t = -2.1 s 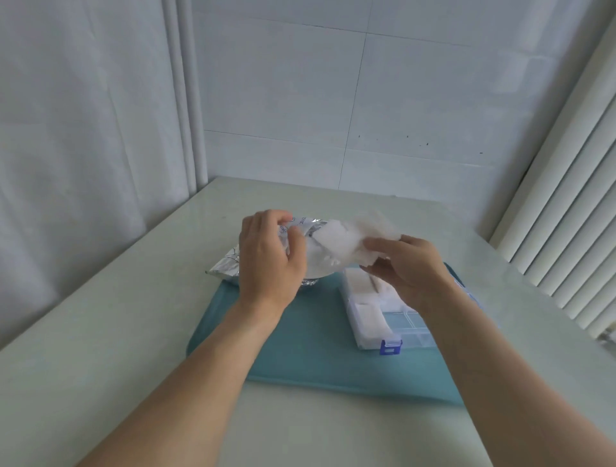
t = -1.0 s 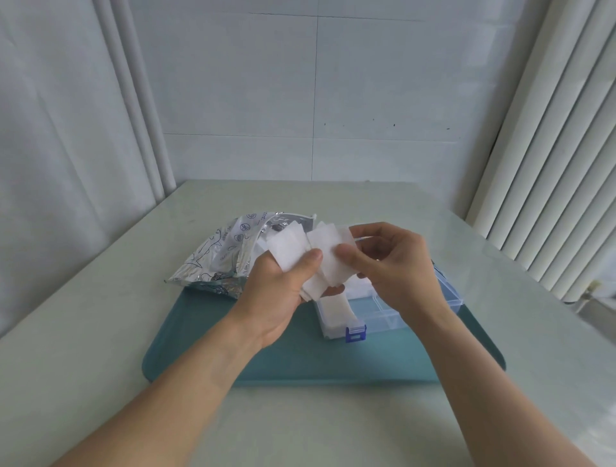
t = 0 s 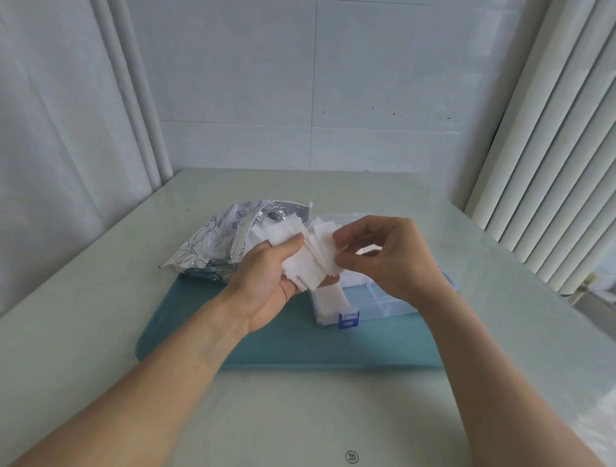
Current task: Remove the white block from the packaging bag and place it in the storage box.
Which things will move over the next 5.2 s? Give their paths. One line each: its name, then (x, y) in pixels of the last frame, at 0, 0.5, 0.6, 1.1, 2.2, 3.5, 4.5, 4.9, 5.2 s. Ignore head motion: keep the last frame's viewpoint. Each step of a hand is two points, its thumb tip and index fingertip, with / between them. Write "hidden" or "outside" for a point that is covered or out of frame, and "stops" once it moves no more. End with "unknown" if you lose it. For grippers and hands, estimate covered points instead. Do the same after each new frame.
stack of white cotton pads: (306, 250) (308, 253) (313, 250) (309, 247) (304, 254) (334, 246) (327, 251) (324, 246) (322, 242)
left hand: (305, 239)/(325, 235) (303, 241)/(320, 240) (305, 241)/(321, 238) (305, 239)/(319, 232) (309, 222)/(344, 236) (317, 240)/(329, 236) (315, 223)/(331, 238) (314, 233)/(308, 240) (304, 225)/(294, 244)
right hand: (340, 261)/(336, 243) (336, 250)/(332, 244) (350, 238)/(344, 232) (336, 245)/(342, 238) (303, 252)/(318, 259) (339, 234)/(336, 226) (339, 234)/(338, 226) (346, 231)/(347, 227) (365, 228)/(360, 224)

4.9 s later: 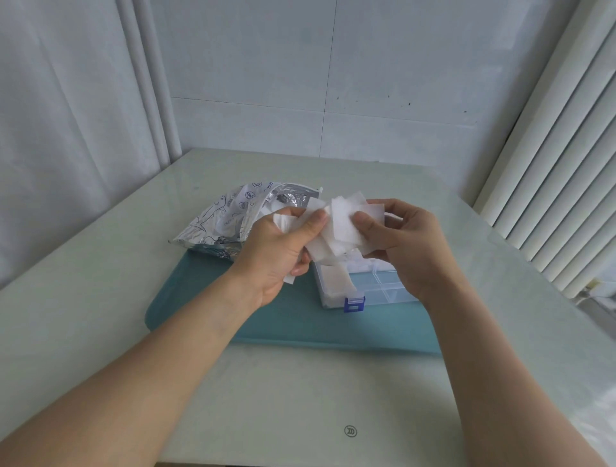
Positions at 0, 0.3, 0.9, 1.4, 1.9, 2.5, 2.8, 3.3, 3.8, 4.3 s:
stack of white cotton pads: (334, 229) (331, 225) (334, 235) (329, 247) (337, 243) (334, 239) (332, 237) (326, 252) (322, 265) (330, 256)
left hand: (325, 215)/(318, 222) (315, 207)/(303, 226) (323, 232)/(328, 221) (326, 215)/(329, 228) (326, 225)/(329, 230) (324, 237)/(328, 231) (302, 209)/(320, 223) (308, 229)/(323, 222) (342, 243)/(350, 236) (341, 226)/(346, 238)
right hand: (356, 216)/(358, 212) (375, 215)/(371, 211) (356, 216)/(362, 222) (329, 238)/(345, 233) (343, 226)/(354, 236) (338, 224)/(338, 234) (337, 219)/(345, 228) (314, 251)/(333, 231) (304, 295)/(305, 223) (308, 266)/(328, 217)

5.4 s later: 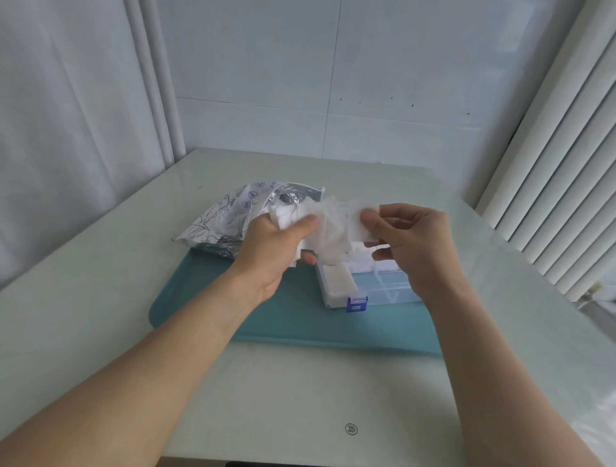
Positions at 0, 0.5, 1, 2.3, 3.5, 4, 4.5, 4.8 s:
stack of white cotton pads: (321, 228) (317, 237) (325, 227) (326, 250) (317, 249) (318, 254) (317, 254) (313, 260)
left hand: (317, 221)/(321, 219) (327, 216)/(341, 219) (338, 230)/(339, 230) (337, 239)/(346, 239) (347, 229)/(350, 223) (348, 237)/(347, 224) (345, 263)/(328, 205) (342, 256)/(355, 236)
right hand: (362, 215)/(363, 217) (331, 223)/(346, 219) (356, 218)/(358, 219) (312, 284)/(318, 206) (297, 295)/(310, 204) (294, 300)/(307, 213) (295, 299)/(306, 224) (291, 302)/(298, 220)

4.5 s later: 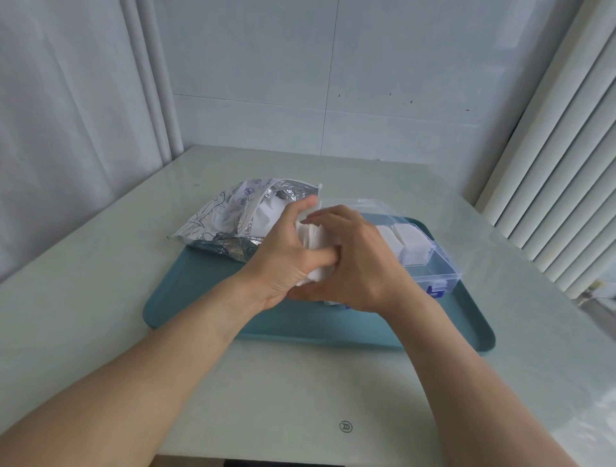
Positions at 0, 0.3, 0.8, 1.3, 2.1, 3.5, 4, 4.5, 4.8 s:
stack of white cotton pads: (313, 250) (309, 256) (309, 255) (309, 251) (300, 234) (372, 267) (370, 272) stops
left hand: (341, 259)/(324, 201) (337, 252)/(351, 233) (338, 243)/(341, 223) (336, 253)/(348, 233) (308, 196)/(309, 198) (330, 265)/(309, 252) (329, 264)/(311, 254) stops
right hand: (290, 296)/(301, 220) (287, 299)/(293, 216) (287, 290)/(294, 210) (290, 281)/(297, 206) (328, 211)/(324, 221) (376, 258)/(387, 265) (365, 269)/(385, 272) (359, 283)/(384, 276) (372, 268)/(380, 263)

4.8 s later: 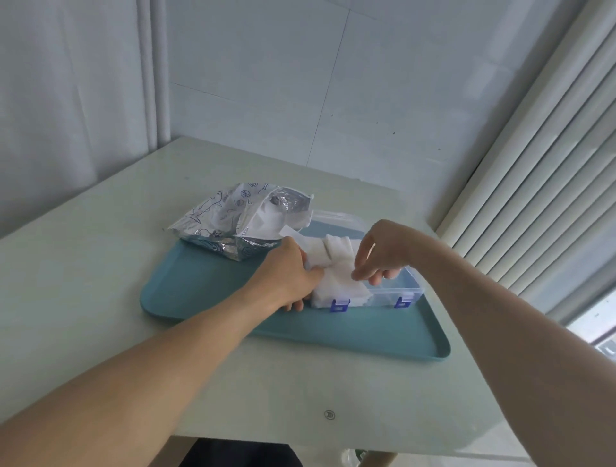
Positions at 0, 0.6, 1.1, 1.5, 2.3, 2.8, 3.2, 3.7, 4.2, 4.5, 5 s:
silver foil packaging bag: (244, 219) (244, 219) (259, 207) (226, 202) (224, 196) (223, 191) (221, 190) (220, 192) (228, 216) stops
stack of white cotton pads: hidden hidden hidden hidden hidden (267, 209) (266, 211) (271, 203) (338, 208) (334, 227) (334, 229)
left hand: (319, 268)/(303, 262) (311, 252)/(301, 252) (263, 211)/(244, 185) (236, 195)/(244, 220) (227, 190)/(230, 204) (235, 193)/(231, 199) (243, 197)/(239, 202) (245, 198)/(238, 204) (294, 195)/(288, 187) (312, 188)/(330, 211) (311, 217)/(322, 228)
right hand: (356, 279)/(362, 275) (355, 289)/(336, 279) (321, 214)/(316, 212) (241, 227)/(250, 211) (250, 200)/(263, 217) (270, 203)/(273, 210) (261, 206)/(269, 206) (279, 195)/(282, 207) (340, 206)/(338, 207) (332, 218)/(339, 229) (347, 221)/(339, 223)

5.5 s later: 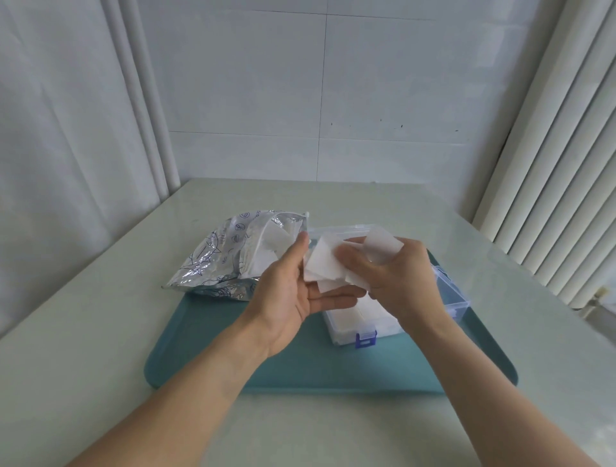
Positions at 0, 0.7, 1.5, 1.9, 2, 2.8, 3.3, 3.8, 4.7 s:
stack of white cotton pads: (339, 262) (334, 268) (352, 282) (341, 273) (347, 286) (348, 289) (348, 286) (329, 271) (341, 305)
left hand: (312, 236)/(351, 253) (319, 262)/(335, 268) (353, 279)/(373, 289) (330, 274)/(348, 276) (335, 280)/(348, 287) (333, 263)/(341, 264) (341, 277)/(337, 276) (311, 244)/(317, 250) (369, 318)/(367, 315)
right hand: (345, 248)/(343, 247) (337, 264)/(352, 283) (352, 234)/(366, 239) (362, 238)/(360, 233) (354, 251)/(348, 243) (360, 260)/(354, 271) (374, 244)/(369, 252) (348, 262)/(348, 271) (341, 267)/(340, 274)

